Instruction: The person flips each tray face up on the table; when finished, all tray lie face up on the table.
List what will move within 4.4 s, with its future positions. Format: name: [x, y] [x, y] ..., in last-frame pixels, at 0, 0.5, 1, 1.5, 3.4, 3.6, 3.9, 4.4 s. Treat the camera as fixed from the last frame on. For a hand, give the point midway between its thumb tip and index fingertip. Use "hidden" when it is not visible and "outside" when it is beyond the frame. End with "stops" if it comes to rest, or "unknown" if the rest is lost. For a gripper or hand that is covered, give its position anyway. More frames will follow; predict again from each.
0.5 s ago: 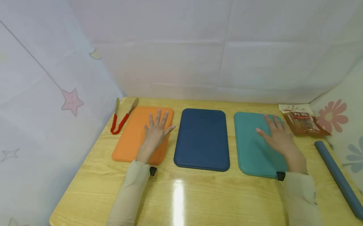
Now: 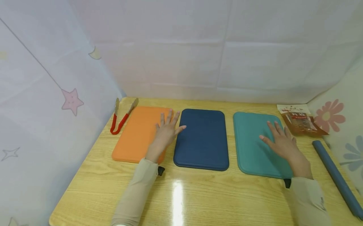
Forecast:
teal tray: [261, 144] [261, 144] [261, 144] [261, 144] [269, 141] [269, 141] [271, 140] [268, 135]
left hand: [178, 119] [202, 127] [227, 138] [242, 144] [242, 145] [242, 146] [247, 156] [248, 159]

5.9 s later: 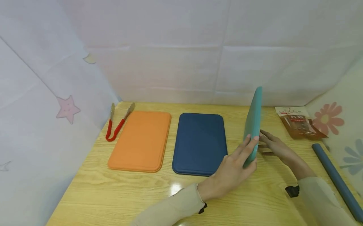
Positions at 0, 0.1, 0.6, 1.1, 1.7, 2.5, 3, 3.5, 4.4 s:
teal tray: [254, 124] [250, 126] [242, 134] [239, 142] [255, 151] [263, 154] [262, 153] [265, 147] [265, 147]
left hand: [252, 149] [247, 148] [228, 137] [224, 132] [231, 139] [234, 153] [232, 155] [230, 144] [181, 137]
right hand: [257, 131] [254, 135] [248, 140] [256, 147] [277, 148] [284, 145] [285, 143] [280, 133] [216, 137]

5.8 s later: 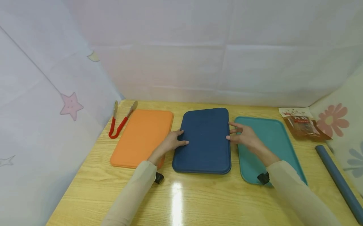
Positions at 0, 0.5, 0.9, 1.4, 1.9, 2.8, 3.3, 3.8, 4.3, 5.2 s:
dark blue tray: [203, 141] [205, 142] [207, 141] [208, 139] [210, 135] [211, 131] [210, 125] [206, 123] [197, 133] [202, 142]
left hand: [181, 136] [183, 145] [186, 159] [188, 162] [190, 162] [199, 160] [206, 154] [199, 151] [180, 145] [174, 135]
right hand: [223, 129] [225, 127] [226, 125] [226, 120] [223, 112] [219, 105] [214, 103] [214, 109] [210, 135] [218, 138]

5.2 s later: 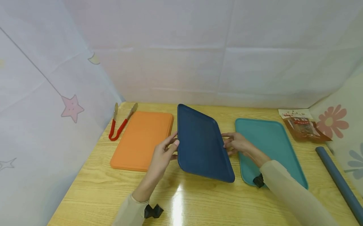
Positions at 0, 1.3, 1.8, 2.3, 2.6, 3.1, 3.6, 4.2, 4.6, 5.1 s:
dark blue tray: [202, 144] [204, 145] [207, 145] [208, 146] [210, 143] stops
left hand: [174, 136] [176, 140] [178, 141] [179, 142] [170, 136] [129, 132] [125, 135] [126, 136] stops
right hand: [219, 140] [226, 136] [227, 136] [227, 136] [219, 134] [185, 135] [162, 136] [155, 141] [162, 135] [164, 131]

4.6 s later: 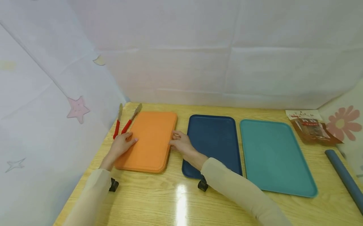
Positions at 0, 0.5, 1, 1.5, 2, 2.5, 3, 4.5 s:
orange tray: [147, 142] [150, 142] [153, 141] [155, 139] [157, 137] [152, 140] [150, 141] [149, 163]
left hand: [130, 136] [132, 137] [133, 154] [135, 167] [140, 170] [134, 166] [129, 163] [112, 149]
right hand: [165, 136] [168, 132] [169, 125] [164, 120] [162, 116] [156, 114] [156, 115] [170, 148]

